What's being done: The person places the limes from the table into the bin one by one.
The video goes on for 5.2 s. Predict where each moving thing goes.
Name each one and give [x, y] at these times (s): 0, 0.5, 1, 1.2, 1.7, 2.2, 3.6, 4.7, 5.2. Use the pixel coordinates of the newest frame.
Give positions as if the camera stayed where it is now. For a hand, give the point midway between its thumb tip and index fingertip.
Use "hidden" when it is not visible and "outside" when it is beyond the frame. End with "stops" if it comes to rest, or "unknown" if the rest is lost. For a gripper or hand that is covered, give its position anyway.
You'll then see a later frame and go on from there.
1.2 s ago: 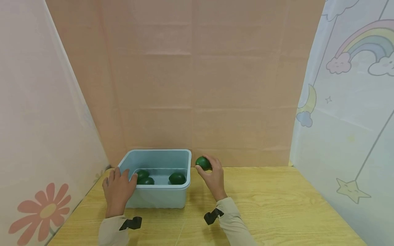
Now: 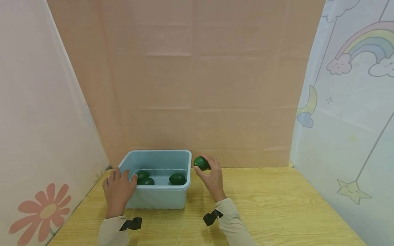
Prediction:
green lime: [201, 163] [200, 163] [199, 163] [199, 163] [198, 163] [197, 163] [187, 167] [182, 171] [180, 172]
right hand: [200, 162] [198, 162] [200, 161] [199, 162] [198, 163] [195, 163] [186, 168] [181, 173] [178, 174]

